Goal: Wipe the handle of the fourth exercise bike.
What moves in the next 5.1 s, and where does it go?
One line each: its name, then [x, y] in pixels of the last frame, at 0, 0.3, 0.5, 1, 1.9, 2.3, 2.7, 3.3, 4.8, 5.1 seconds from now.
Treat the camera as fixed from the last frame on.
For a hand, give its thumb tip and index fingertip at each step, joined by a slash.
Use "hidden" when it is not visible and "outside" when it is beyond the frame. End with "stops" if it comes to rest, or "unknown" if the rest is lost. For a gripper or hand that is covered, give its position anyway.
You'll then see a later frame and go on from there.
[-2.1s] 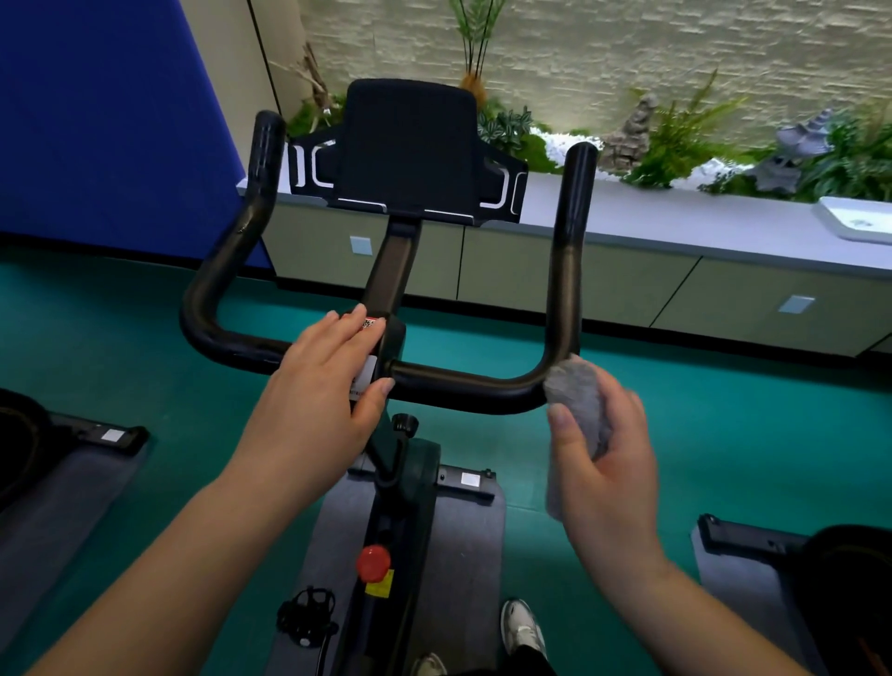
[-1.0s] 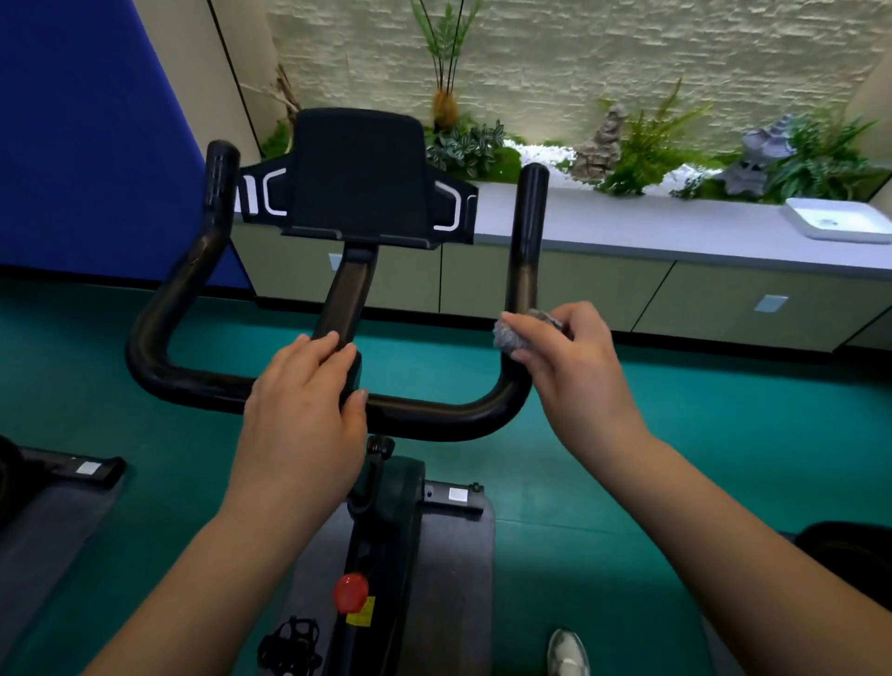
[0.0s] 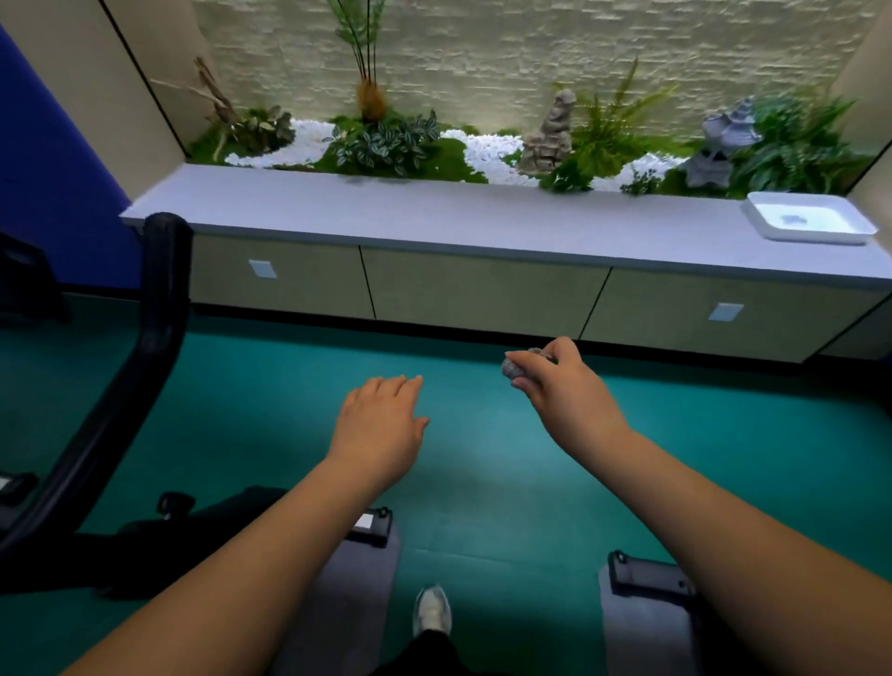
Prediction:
gray cleaning cloth: [519, 365] [503, 298] [496, 249] [405, 178] [219, 181] [121, 190] outside outside outside outside
left hand: [427, 409]/[417, 367] [435, 345]/[424, 318] [437, 314]/[427, 292] [374, 251]/[358, 235] [219, 242]/[193, 242] [120, 243]/[92, 247] [11, 263]/outside outside outside outside
right hand: [516, 376]/[511, 352] [502, 302]/[500, 289] [496, 252]/[493, 242] [402, 180]/[396, 174] [220, 181]/[207, 180] [124, 191]/[108, 190] outside outside outside outside

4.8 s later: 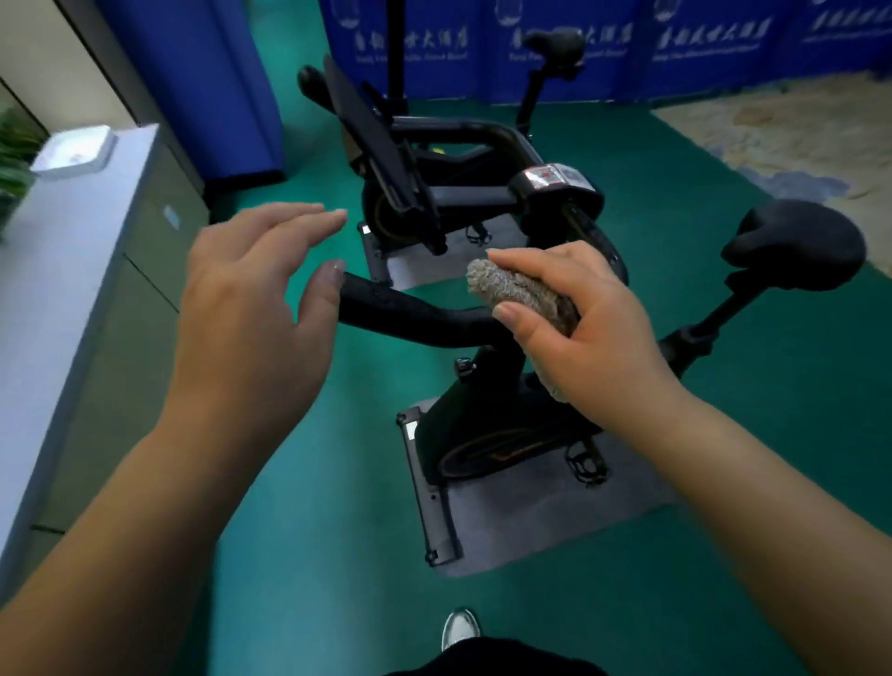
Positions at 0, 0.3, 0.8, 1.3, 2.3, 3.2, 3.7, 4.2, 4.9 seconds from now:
gray cleaning cloth: [519, 293] [383, 254] [388, 281] [412, 296] [427, 296] [484, 315] [530, 315] [559, 309] [618, 262]
left hand: [330, 261]/[331, 213] [310, 256]/[330, 251] [301, 291]/[334, 275] [330, 293]/[362, 256] [330, 302]/[316, 269] [380, 317]/[354, 281] [444, 317]/[426, 299] [479, 323]/[461, 308] [562, 287]/[538, 290]
right hand: [499, 305]/[492, 251] [387, 265]/[360, 219] [399, 297]/[357, 258] [419, 301]/[385, 284] [427, 301]/[394, 267] [492, 319]/[460, 291] [530, 321]/[507, 294] [560, 315]/[536, 289] [622, 256]/[593, 246]

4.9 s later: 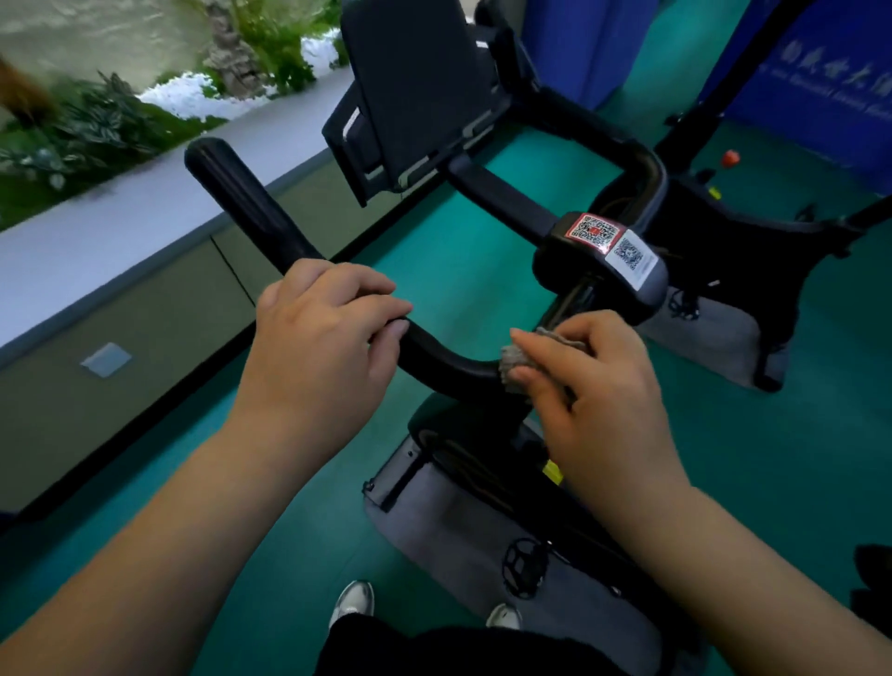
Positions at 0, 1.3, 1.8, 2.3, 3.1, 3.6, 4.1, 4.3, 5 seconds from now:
gray cleaning cloth: [524, 362] [558, 283] [529, 333] [487, 339] [363, 272] [286, 197] [243, 150] [293, 209] [310, 235]
left hand: [400, 316]/[403, 307] [413, 317]/[416, 316] [417, 329]/[418, 320] [397, 322]/[398, 313] [265, 260]/[263, 225] [221, 227]/[195, 156] [180, 224]/[171, 151] [175, 225]/[170, 150] [198, 220]/[197, 164]
right hand: [524, 358]/[522, 326] [559, 291]/[549, 277] [514, 337]/[478, 322] [471, 367]/[491, 334] [326, 249]/[327, 249] [269, 189]/[261, 168] [230, 142]/[216, 123] [279, 200]/[255, 184] [306, 242]/[278, 203]

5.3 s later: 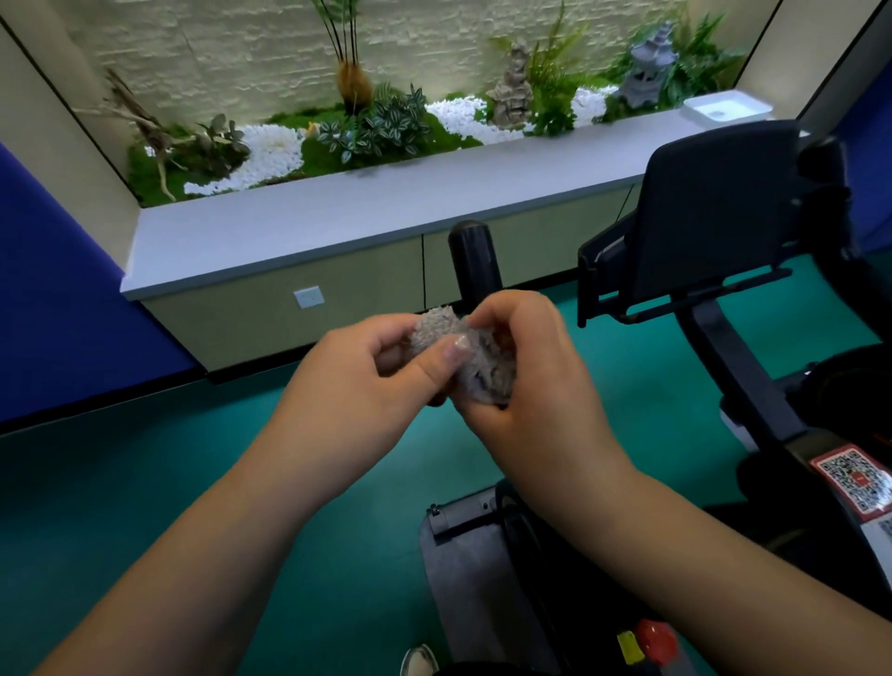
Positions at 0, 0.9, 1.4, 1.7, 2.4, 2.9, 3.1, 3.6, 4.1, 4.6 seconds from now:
gray cleaning cloth: [467, 355] [446, 264] [448, 265] [470, 348] [463, 335] [502, 455] [490, 437] [568, 573] [680, 652] [829, 648]
left hand: [469, 337]/[471, 337] [449, 268]/[442, 241] [444, 265]/[429, 223] [467, 351]/[457, 312] [459, 328]/[457, 300] [501, 451]/[493, 413] [494, 438]/[487, 407] [542, 524]/[524, 480] [635, 616]/[633, 595] [758, 585]/[783, 605]
right hand: [451, 379]/[468, 320] [501, 364]/[500, 288] [502, 368]/[499, 289] [504, 369]/[500, 292] [507, 387]/[501, 320] [567, 484]/[535, 425] [585, 508]/[546, 444] [650, 556]/[619, 519] [755, 574]/[714, 541] [819, 560]/[774, 531]

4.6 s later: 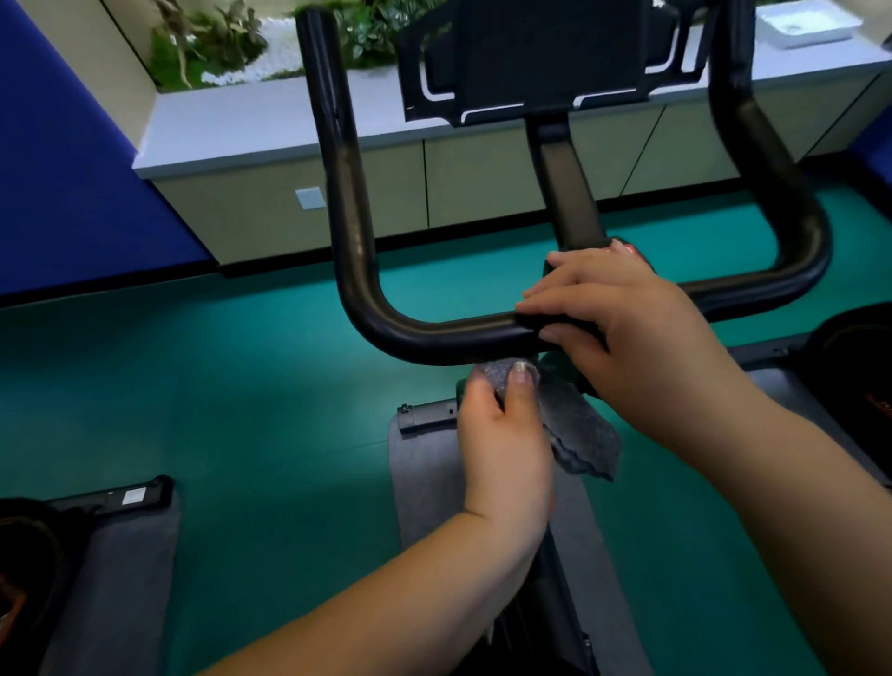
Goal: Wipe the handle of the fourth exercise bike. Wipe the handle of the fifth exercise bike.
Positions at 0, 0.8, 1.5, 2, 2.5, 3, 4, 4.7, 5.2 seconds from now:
gray cleaning cloth: [557, 414] [420, 302] [535, 343] [558, 320] [383, 266] [372, 241] outside outside outside
left hand: [516, 364]/[530, 379] [431, 316]/[393, 226] [514, 364]/[536, 347] [550, 336]/[568, 295] [371, 264]/[389, 249] [368, 232]/[387, 224] outside outside outside
right hand: [549, 327]/[521, 304] [547, 329]/[521, 311] [555, 394]/[557, 259] [552, 393]/[561, 254] [506, 375]/[515, 287] [445, 347]/[421, 311] [144, 470]/[106, 438] outside outside

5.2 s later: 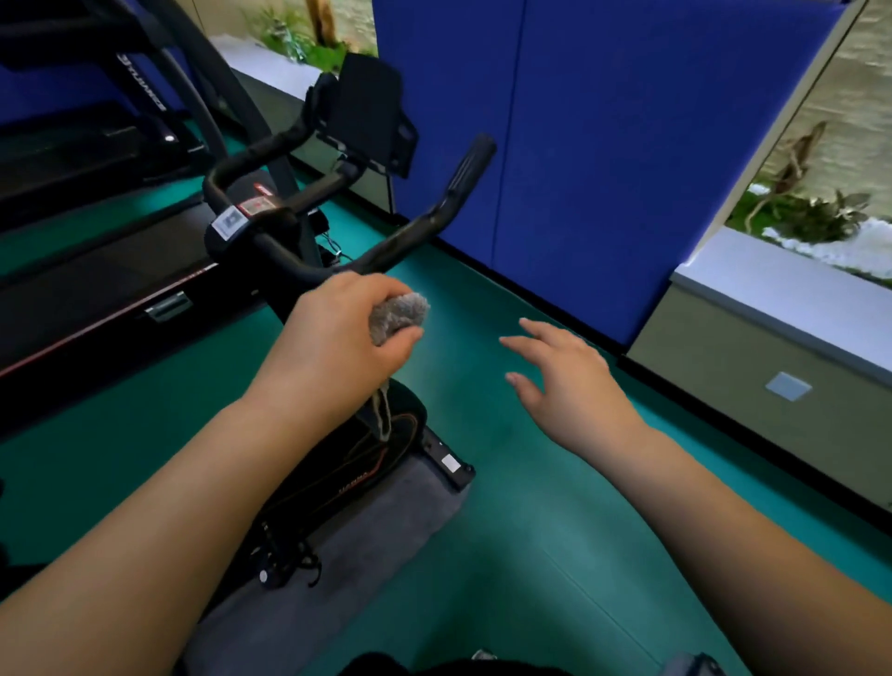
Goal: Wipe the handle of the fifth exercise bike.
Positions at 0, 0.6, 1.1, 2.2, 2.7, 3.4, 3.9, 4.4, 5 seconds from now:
gray cleaning cloth: [397, 318] [370, 182] [472, 143] [460, 134] [464, 128] [488, 126] [476, 206] [482, 201] [487, 194]
left hand: [416, 327]/[413, 294] [379, 185]/[385, 154] [467, 165]/[463, 133] [406, 165]/[424, 143] [403, 162]/[423, 140] [405, 160]/[424, 139] [407, 159]/[426, 141] [410, 166]/[428, 149] [407, 169]/[424, 137]
right hand: [509, 373]/[502, 335] [454, 244]/[461, 217] [481, 169]/[480, 163] [471, 146]/[465, 110] [473, 131]/[467, 108] [486, 114]/[485, 110] [480, 177]/[472, 183] [482, 166]/[480, 165] [479, 166]/[481, 172]

